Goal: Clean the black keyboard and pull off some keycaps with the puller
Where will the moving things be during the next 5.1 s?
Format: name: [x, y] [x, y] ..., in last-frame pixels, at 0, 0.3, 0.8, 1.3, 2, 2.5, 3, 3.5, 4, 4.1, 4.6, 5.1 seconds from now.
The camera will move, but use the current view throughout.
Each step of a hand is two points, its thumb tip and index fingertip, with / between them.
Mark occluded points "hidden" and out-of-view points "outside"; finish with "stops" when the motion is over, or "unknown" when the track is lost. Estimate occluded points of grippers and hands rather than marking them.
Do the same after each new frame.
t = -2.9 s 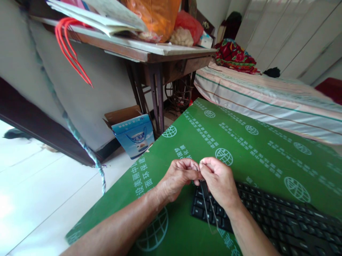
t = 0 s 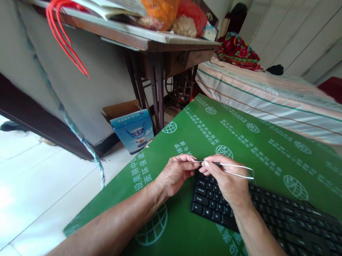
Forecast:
wire keycap puller with dark handle: [213, 164] [220, 164] [223, 163] [215, 161] [210, 155] [212, 156] [217, 155] [217, 157] [216, 155] [214, 157] stops
left hand: [201, 165]/[196, 163] [202, 167]/[200, 164] [197, 165]/[197, 164] [196, 163]/[197, 164] [196, 168]/[202, 169] [197, 168]/[203, 169] [196, 167]/[203, 167] [197, 168]/[203, 168] [197, 168]/[204, 168] [197, 169]/[204, 168] stops
right hand: [206, 162]/[204, 162] [212, 162]/[209, 161] [214, 162]/[211, 163] [207, 162]/[204, 163] [206, 162]/[203, 166] [206, 161]/[203, 165] [210, 159]/[209, 158] [207, 159]/[206, 161] [203, 156]/[204, 165] [202, 158]/[204, 167] [203, 161]/[204, 170] [202, 161]/[203, 169]

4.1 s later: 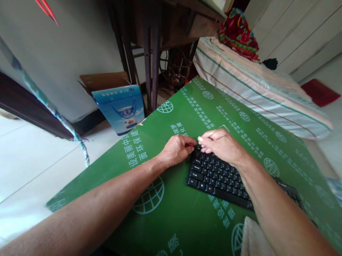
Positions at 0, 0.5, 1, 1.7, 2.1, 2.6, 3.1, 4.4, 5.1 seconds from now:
wire keycap puller with dark handle: [210, 137] [209, 138] [209, 139] [212, 138] [212, 137] [209, 150] [209, 148] [227, 143] [224, 141]
left hand: [191, 149]/[198, 149] [192, 149]/[199, 150] [191, 149]/[198, 151] [191, 149]/[198, 150] [201, 144]/[201, 147] [208, 150]/[206, 151] [204, 148]/[202, 149] [202, 148]/[199, 145] [202, 152]/[200, 150]
right hand: [198, 138]/[199, 147] [199, 141]/[199, 150] [198, 141]/[198, 149] [200, 137]/[199, 146] [212, 138]/[212, 144] [218, 144]/[215, 146] [218, 139]/[215, 142] [216, 147]/[214, 142] [211, 145]/[212, 142]

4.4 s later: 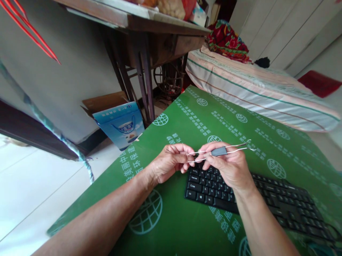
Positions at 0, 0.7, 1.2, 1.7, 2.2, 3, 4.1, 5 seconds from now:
wire keycap puller with dark handle: [219, 151] [217, 149] [213, 149] [210, 148] [207, 146] [207, 146] [206, 146] [204, 141]
right hand: [207, 158]/[206, 152] [204, 156]/[205, 152] [203, 156]/[203, 152] [201, 155]/[202, 151] [202, 155]/[199, 152] [201, 152]/[198, 152] [201, 151]/[199, 151] [201, 143]/[200, 142]

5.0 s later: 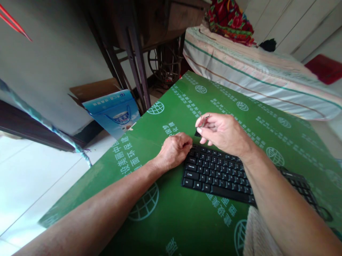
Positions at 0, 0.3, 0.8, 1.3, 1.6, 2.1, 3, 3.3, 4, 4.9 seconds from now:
wire keycap puller with dark handle: [200, 129] [201, 131] [199, 133] [200, 134] [203, 138] stops
left hand: [189, 145]/[191, 150] [188, 147]/[191, 151] [187, 147]/[190, 149] [189, 148]/[193, 144] [191, 154]/[189, 154] [190, 155]/[194, 151] [191, 155]/[194, 151] [192, 148]/[194, 149] stops
right hand: [197, 131]/[196, 130] [199, 132]/[198, 132] [198, 134]/[196, 134] [198, 139]/[197, 138] [197, 142]/[193, 146] [194, 140]/[194, 145] [192, 141]/[194, 147] [196, 142]/[192, 145] [198, 146]/[193, 146] [195, 142]/[196, 146]

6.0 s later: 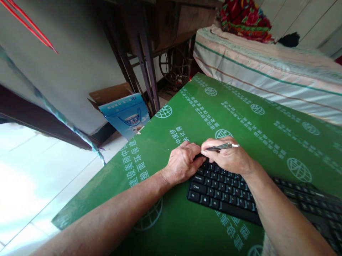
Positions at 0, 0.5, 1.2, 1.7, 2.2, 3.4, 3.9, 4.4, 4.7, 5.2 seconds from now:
wire keycap puller with dark handle: [214, 149] [218, 144] [230, 133] [244, 141] [262, 156] [256, 161] [253, 162] [252, 165] [240, 168] [237, 167]
small black keycap: hidden hidden hidden hidden [216, 169] [216, 168] [215, 160] [211, 159] [216, 164] [215, 164]
left hand: [204, 158]/[201, 160] [204, 157]/[203, 158] [207, 160]/[207, 154] [216, 175]/[217, 173] [221, 178]/[220, 171] [223, 176]/[218, 169] [217, 161]/[216, 160] [213, 156]/[214, 158] [219, 168]/[216, 164] [219, 174]/[212, 160]
right hand: [203, 151]/[202, 156] [206, 148]/[206, 152] [217, 139]/[218, 139] [229, 145]/[229, 147] [241, 156]/[238, 154] [236, 160]/[233, 161] [235, 161]/[231, 162] [230, 163]/[230, 175] [220, 169]/[212, 159] [219, 169]/[212, 164]

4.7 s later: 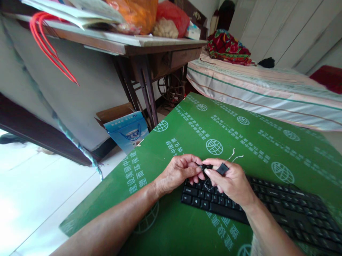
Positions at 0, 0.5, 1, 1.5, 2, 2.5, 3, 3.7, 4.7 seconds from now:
wire keycap puller with dark handle: [222, 169] [221, 169] [220, 169] [220, 169] [220, 168] [218, 170] [216, 172] [232, 161] [241, 155]
small black keycap: [204, 167] [203, 167] [201, 168] [201, 167] [199, 165] [198, 166] [196, 164] [188, 160] [192, 151]
left hand: [204, 170]/[204, 168] [205, 174]/[201, 165] [205, 174]/[201, 168] [204, 174]/[200, 168] [202, 170]/[198, 168] [203, 172]/[201, 166] [201, 170]/[196, 166] [195, 164]/[190, 161] [193, 154]/[195, 152]
right hand: [206, 171]/[201, 164] [206, 172]/[201, 168] [204, 171]/[201, 168] [204, 170]/[201, 166] [204, 169]/[202, 166] [203, 171]/[199, 164] [201, 172]/[197, 166] [215, 161]/[216, 165] [228, 152]/[224, 156]

